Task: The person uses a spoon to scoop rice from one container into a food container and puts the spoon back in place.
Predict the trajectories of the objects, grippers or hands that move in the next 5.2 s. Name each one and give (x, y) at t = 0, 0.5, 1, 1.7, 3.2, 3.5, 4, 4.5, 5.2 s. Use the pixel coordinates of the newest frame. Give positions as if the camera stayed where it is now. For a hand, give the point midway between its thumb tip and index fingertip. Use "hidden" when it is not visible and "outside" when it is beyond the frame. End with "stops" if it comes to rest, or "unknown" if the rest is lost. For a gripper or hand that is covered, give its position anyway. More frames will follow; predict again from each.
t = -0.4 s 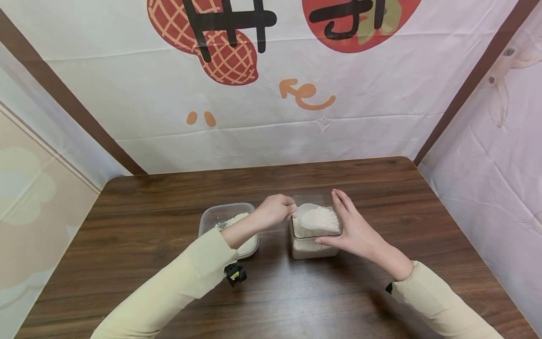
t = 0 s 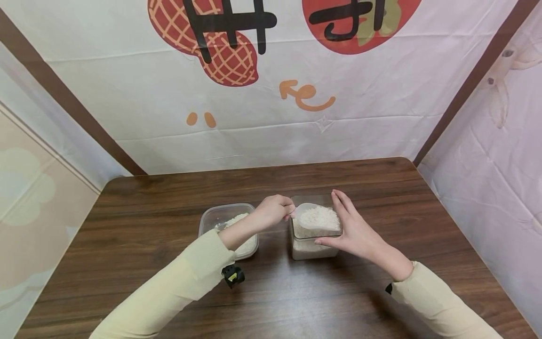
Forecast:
translucent plastic scoop: (314, 217) (312, 215) (309, 212) (298, 211) (258, 209) (253, 211) (241, 213) (228, 218) (211, 223)
left hand: (283, 212) (278, 210) (274, 208) (261, 210) (221, 212) (215, 214) (203, 218) (192, 224) (175, 230)

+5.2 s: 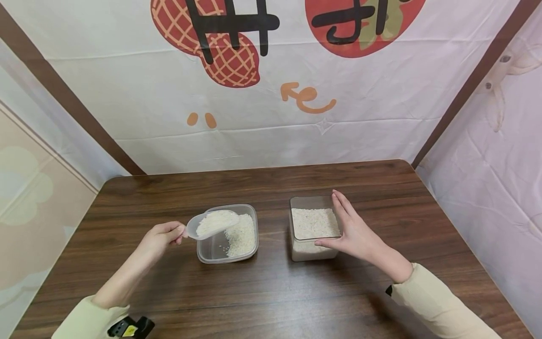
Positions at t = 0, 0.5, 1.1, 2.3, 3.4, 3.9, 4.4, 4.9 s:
translucent plastic scoop: (211, 224) (201, 225) (193, 224) (194, 223) (195, 217) (198, 212) (209, 203) (221, 196)
left hand: (176, 231) (165, 234) (158, 231) (159, 224) (159, 219) (163, 214) (172, 204) (184, 198)

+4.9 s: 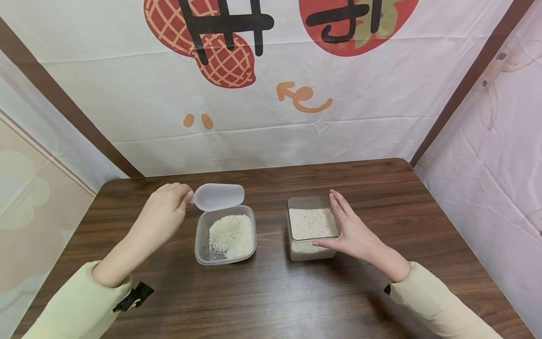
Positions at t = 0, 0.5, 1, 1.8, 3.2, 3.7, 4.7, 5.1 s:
translucent plastic scoop: (218, 197) (233, 192) (247, 189) (272, 188) (302, 198) (307, 204) (313, 211) (314, 214)
left hand: (181, 199) (196, 193) (211, 190) (234, 187) (271, 194) (280, 197) (291, 203) (292, 207)

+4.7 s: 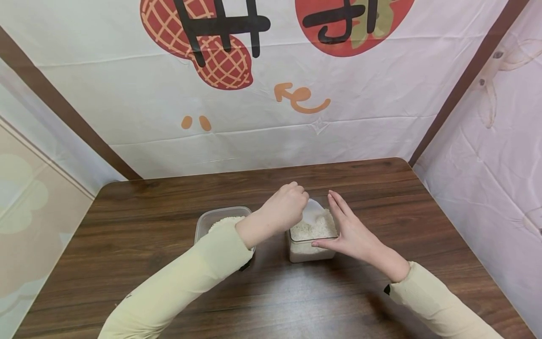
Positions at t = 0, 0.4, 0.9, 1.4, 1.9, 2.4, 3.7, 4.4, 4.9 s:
translucent plastic scoop: (312, 212) (313, 214) (313, 220) (317, 222) (320, 223) (318, 224) (315, 222) stops
left hand: (289, 204) (291, 208) (291, 213) (296, 217) (299, 219) (299, 219) (293, 216) (287, 215) (283, 215)

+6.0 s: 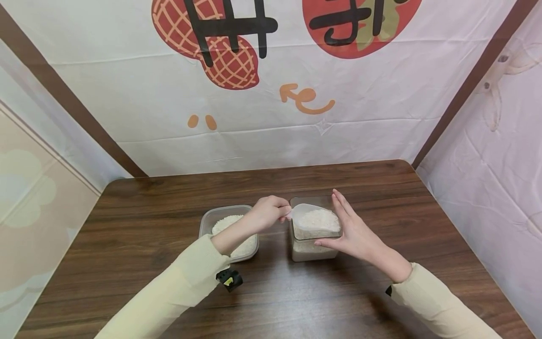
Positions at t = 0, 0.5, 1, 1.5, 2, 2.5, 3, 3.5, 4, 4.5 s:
translucent plastic scoop: (313, 218) (308, 214) (299, 213) (283, 213) (267, 214) (248, 215) (231, 218) (216, 222) (208, 228) (203, 233)
left hand: (279, 213) (272, 212) (260, 212) (246, 213) (230, 215) (210, 217) (192, 221) (178, 223) (171, 228) (168, 231)

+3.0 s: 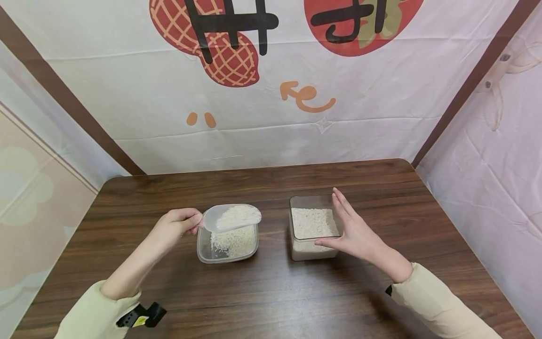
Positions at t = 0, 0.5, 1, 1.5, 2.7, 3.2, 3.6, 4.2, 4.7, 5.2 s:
translucent plastic scoop: (230, 218) (215, 221) (207, 227) (203, 232) (198, 235) (197, 233) (204, 225) (221, 211) (236, 202) (252, 197)
left hand: (191, 220) (177, 223) (170, 228) (167, 231) (162, 230) (165, 227) (170, 220) (187, 206) (202, 198) (218, 192)

